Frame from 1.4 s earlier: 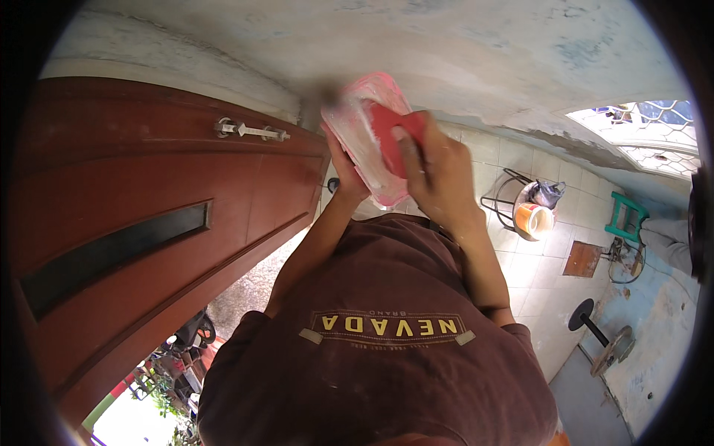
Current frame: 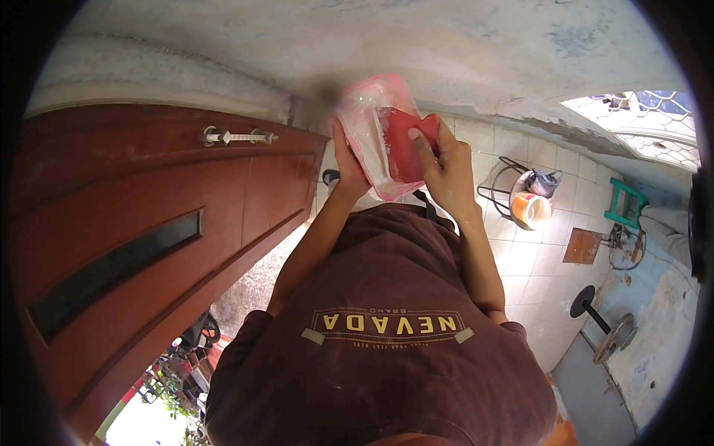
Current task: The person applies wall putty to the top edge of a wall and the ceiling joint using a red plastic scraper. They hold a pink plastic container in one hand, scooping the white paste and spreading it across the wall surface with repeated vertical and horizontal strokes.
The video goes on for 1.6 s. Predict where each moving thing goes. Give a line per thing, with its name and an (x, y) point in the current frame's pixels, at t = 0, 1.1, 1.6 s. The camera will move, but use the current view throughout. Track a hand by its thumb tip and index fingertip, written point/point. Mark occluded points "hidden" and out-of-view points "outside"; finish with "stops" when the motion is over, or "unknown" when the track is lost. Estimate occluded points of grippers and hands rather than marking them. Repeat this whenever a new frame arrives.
red plastic scraper: (408, 142) (379, 148) (395, 144)
right hand: (416, 135)/(421, 129) (391, 152)/(398, 148) (401, 141)/(405, 136)

